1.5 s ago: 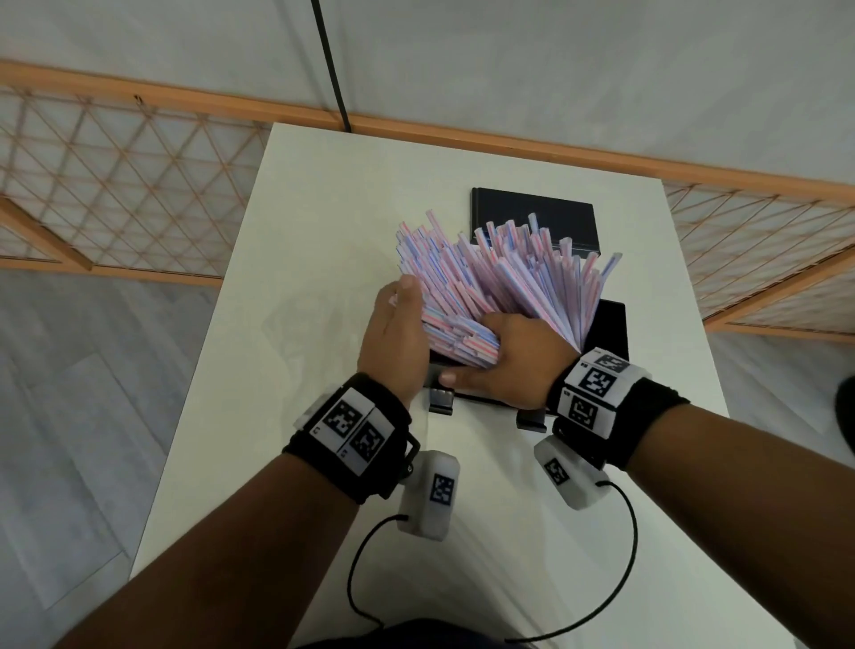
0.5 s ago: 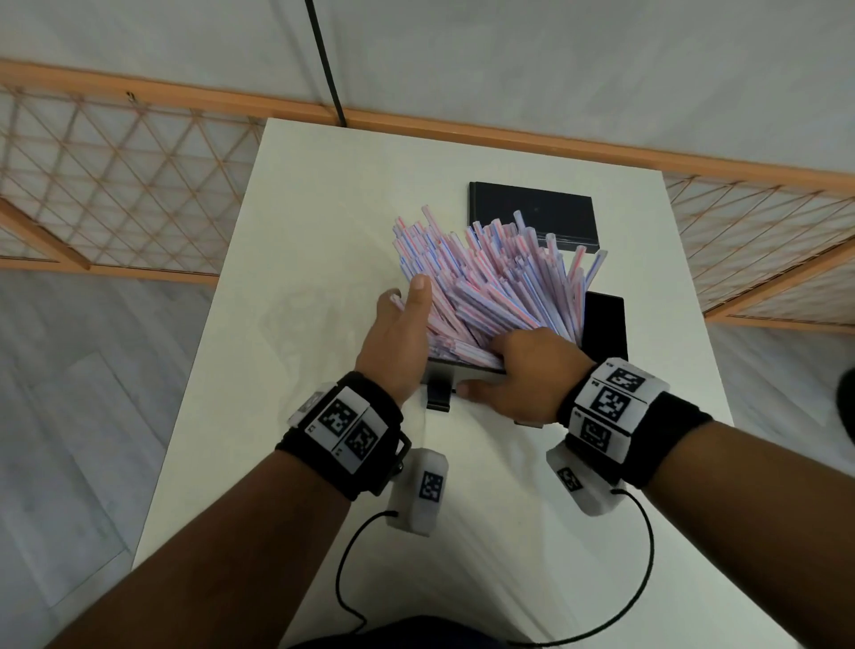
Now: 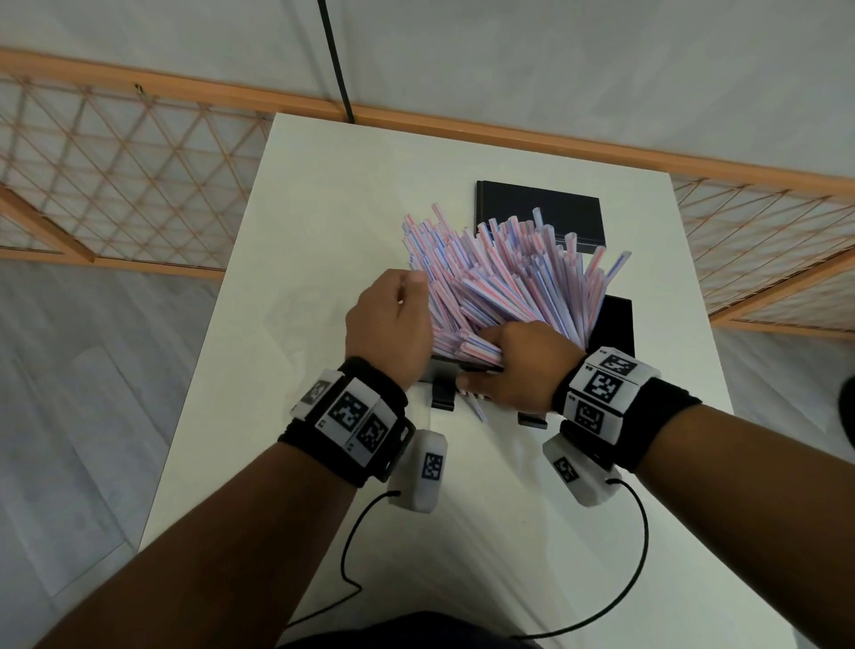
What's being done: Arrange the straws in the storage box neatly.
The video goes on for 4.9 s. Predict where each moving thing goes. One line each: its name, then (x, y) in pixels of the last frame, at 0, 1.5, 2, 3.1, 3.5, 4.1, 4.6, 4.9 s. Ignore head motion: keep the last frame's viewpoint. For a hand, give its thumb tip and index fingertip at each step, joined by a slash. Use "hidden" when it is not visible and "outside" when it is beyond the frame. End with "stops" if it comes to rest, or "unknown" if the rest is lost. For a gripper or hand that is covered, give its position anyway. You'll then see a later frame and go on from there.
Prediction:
large bundle of pink and blue straws: (505, 286) (507, 281) (498, 282) (489, 298) (472, 295) (486, 299) (490, 300) (488, 311)
small bunch of striped straws: hidden hidden hidden hidden hidden hidden (427, 245) (462, 188)
left hand: (419, 271)/(422, 302) (438, 303)/(416, 313) (443, 268)/(413, 302) (444, 265)/(408, 261) (422, 258)/(429, 276) (432, 284)/(417, 298) (436, 245)/(423, 261) (473, 182)/(453, 195)
right hand: (456, 380)/(478, 370) (436, 368)/(441, 347) (441, 357)/(474, 341) (541, 308)/(562, 289) (510, 299)/(531, 279) (547, 348)/(572, 315) (546, 338)/(570, 307) (457, 291)/(487, 226)

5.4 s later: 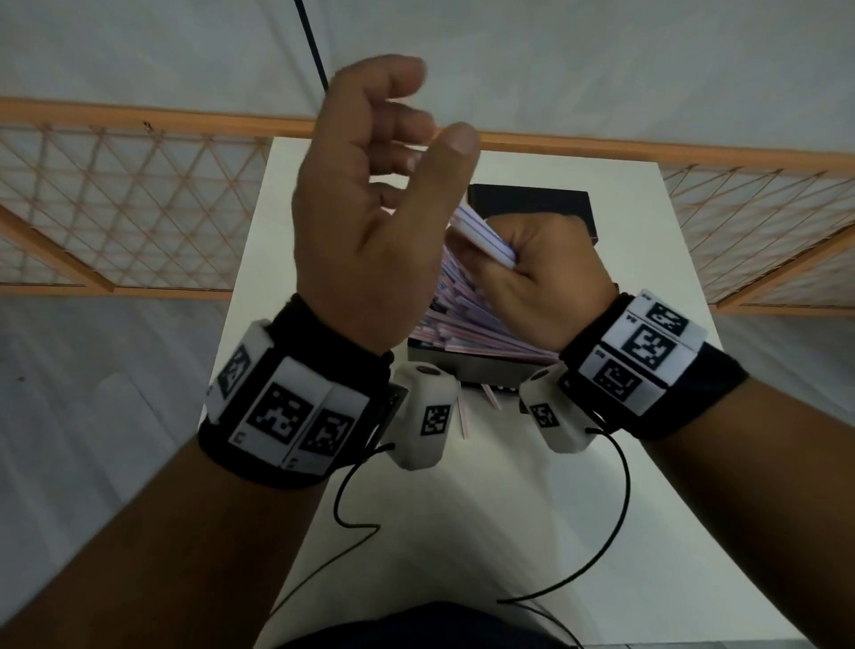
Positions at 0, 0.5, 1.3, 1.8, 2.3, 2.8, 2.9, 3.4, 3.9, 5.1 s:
large bundle of pink and blue straws: (461, 310) (461, 310) (461, 310) (496, 279) (489, 286) (492, 279) (491, 277) (487, 274) (487, 271) (498, 267)
small bunch of striped straws: (477, 231) (486, 171) (571, 267) hidden hidden hidden hidden hidden hidden hidden
left hand: (457, 132)/(445, 116) (458, 106)/(427, 51) (514, 274)/(516, 261) (483, 291)/(486, 284) (442, 260)/(431, 291) (439, 256)/(436, 298) (430, 260)/(431, 295) (415, 253)/(400, 262) (423, 241)/(413, 242) (456, 264)/(405, 242)
right hand: (462, 230)/(498, 280) (446, 170)/(497, 234) (535, 269)/(577, 315) (511, 342)/(544, 314) (488, 371)/(517, 363) (466, 377)/(504, 357) (465, 377)/(497, 357) (457, 380)/(488, 357) (455, 382)/(458, 314) (429, 359)/(436, 326)

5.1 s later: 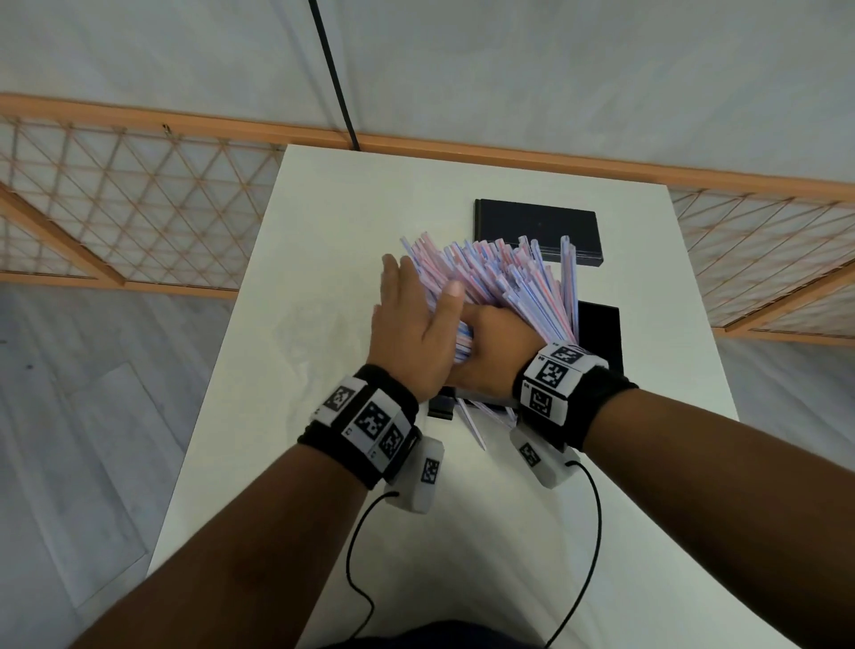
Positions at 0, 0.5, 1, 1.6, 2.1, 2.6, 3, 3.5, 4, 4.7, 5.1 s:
large bundle of pink and blue straws: (497, 285) (495, 294) (497, 301) (498, 295) (500, 291) (495, 286) (482, 287) (498, 292) (499, 292) (503, 309) (502, 302)
left hand: (454, 282)/(406, 256) (430, 296)/(377, 272) (427, 273)/(412, 298) (424, 285)/(415, 305) (432, 274)/(435, 297) (455, 283)/(426, 276) (445, 285)/(425, 274) (419, 273)/(402, 248) (456, 295)/(413, 253) (436, 299)/(392, 278) (431, 303)/(398, 289)
right hand: (423, 375)/(433, 340) (461, 381)/(462, 322) (473, 396)/(506, 386) (457, 387)/(491, 375) (453, 396)/(468, 366) (451, 402)/(457, 349) (439, 401)/(446, 352) (420, 384)/(449, 364) (441, 362)/(463, 342) (499, 404)/(515, 397) (471, 407)/(495, 389)

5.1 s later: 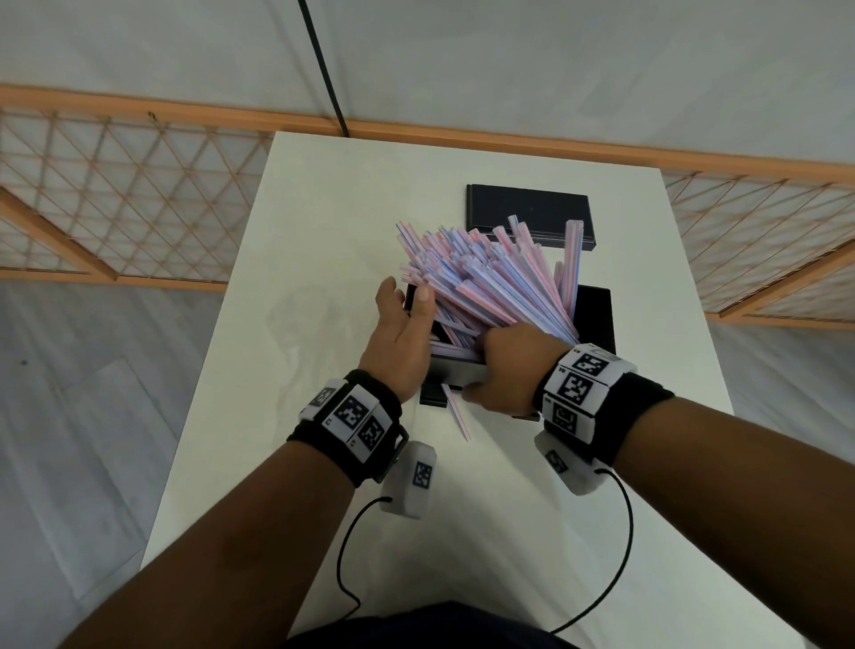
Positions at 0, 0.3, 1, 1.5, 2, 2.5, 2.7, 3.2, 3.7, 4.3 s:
large bundle of pink and blue straws: (492, 284) (487, 280) (491, 273) (496, 267) (494, 264) (498, 265) (497, 267) (488, 269) (495, 272) (497, 295)
small bunch of striped straws: hidden hidden hidden (408, 255) (398, 252) (380, 245) (369, 246) (398, 296) hidden hidden
left hand: (420, 286)/(387, 274) (423, 284)/(396, 277) (423, 278)/(397, 275) (430, 277)/(423, 278) (431, 280)/(433, 264) (420, 256)/(408, 261) (401, 240)/(398, 257) (341, 194)/(345, 192) (446, 269)/(382, 254) (424, 279)/(389, 256)
right hand: (462, 390)/(487, 371) (460, 391)/(488, 376) (461, 401)/(461, 351) (427, 385)/(418, 318) (415, 329)/(402, 314) (410, 304)/(397, 284) (401, 307)/(408, 294) (391, 313)/(423, 322) (432, 333)/(432, 323) (528, 364)/(555, 320)

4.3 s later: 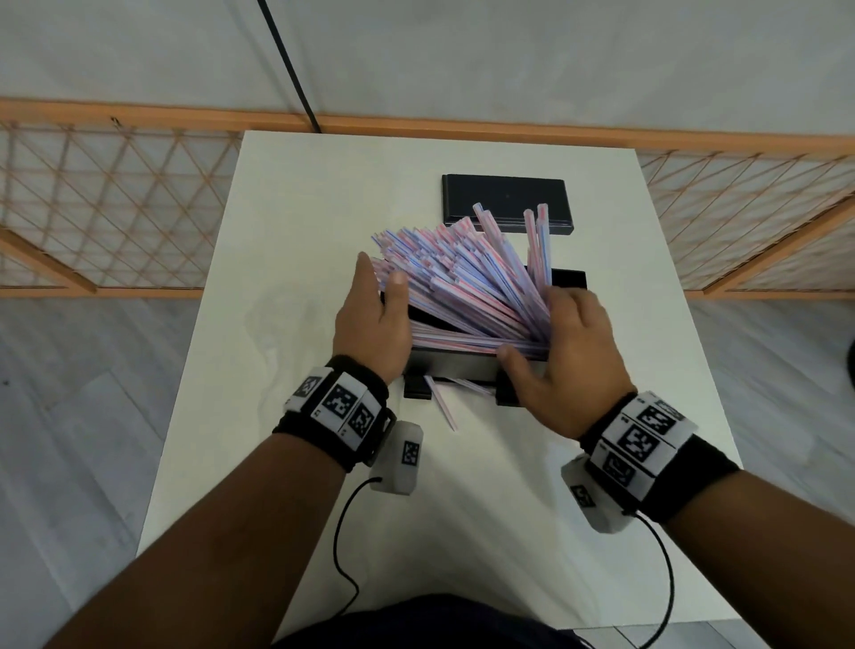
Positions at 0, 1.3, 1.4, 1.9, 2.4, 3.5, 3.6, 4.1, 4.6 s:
single pink striped straw: (441, 404) (441, 404) (441, 404) (441, 404) (441, 404) (437, 402) (450, 430) hidden hidden
pair of pink striped straws: (469, 387) (455, 405) (466, 414) (508, 270) hidden hidden hidden hidden hidden
left hand: (397, 272)/(362, 251) (394, 295)/(391, 316) (394, 294)/(392, 313) (374, 275)/(385, 282) (389, 271)/(372, 269) (392, 288)/(369, 283) (392, 284)/(373, 282) (364, 247)/(366, 250) (378, 265)/(361, 268)
right hand: (506, 351)/(532, 306) (468, 432)/(482, 432) (485, 454)/(500, 456) (514, 333)/(538, 339) (500, 374)/(516, 371) (452, 436)/(462, 439) (470, 459)/(484, 460) (508, 344)/(513, 340) (502, 338)/(495, 333)

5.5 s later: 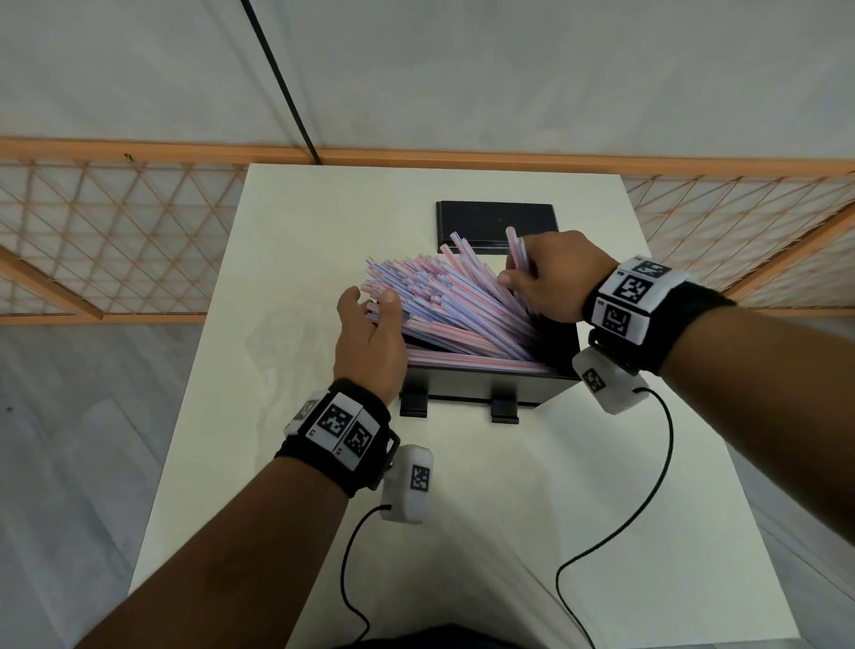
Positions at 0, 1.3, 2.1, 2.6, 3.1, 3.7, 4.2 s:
large bundle of pink and blue straws: (457, 305) (438, 307) (439, 311) (437, 310) (437, 309) (436, 340) (429, 347)
black storage box: (484, 355) (484, 355) (484, 355) (484, 355) (484, 355) (484, 368) (480, 375)
left hand: (389, 281)/(364, 281) (410, 263)/(395, 257) (358, 253)/(360, 268) (395, 258)/(405, 259) (346, 260)/(348, 277) (376, 365)/(384, 331) (349, 308)/(373, 322)
right hand: (500, 269)/(520, 275) (429, 355)/(450, 294) (466, 355)/(513, 290) (419, 354)/(444, 288) (471, 359)/(504, 331) (489, 418)/(505, 417) (456, 427)/(458, 398)

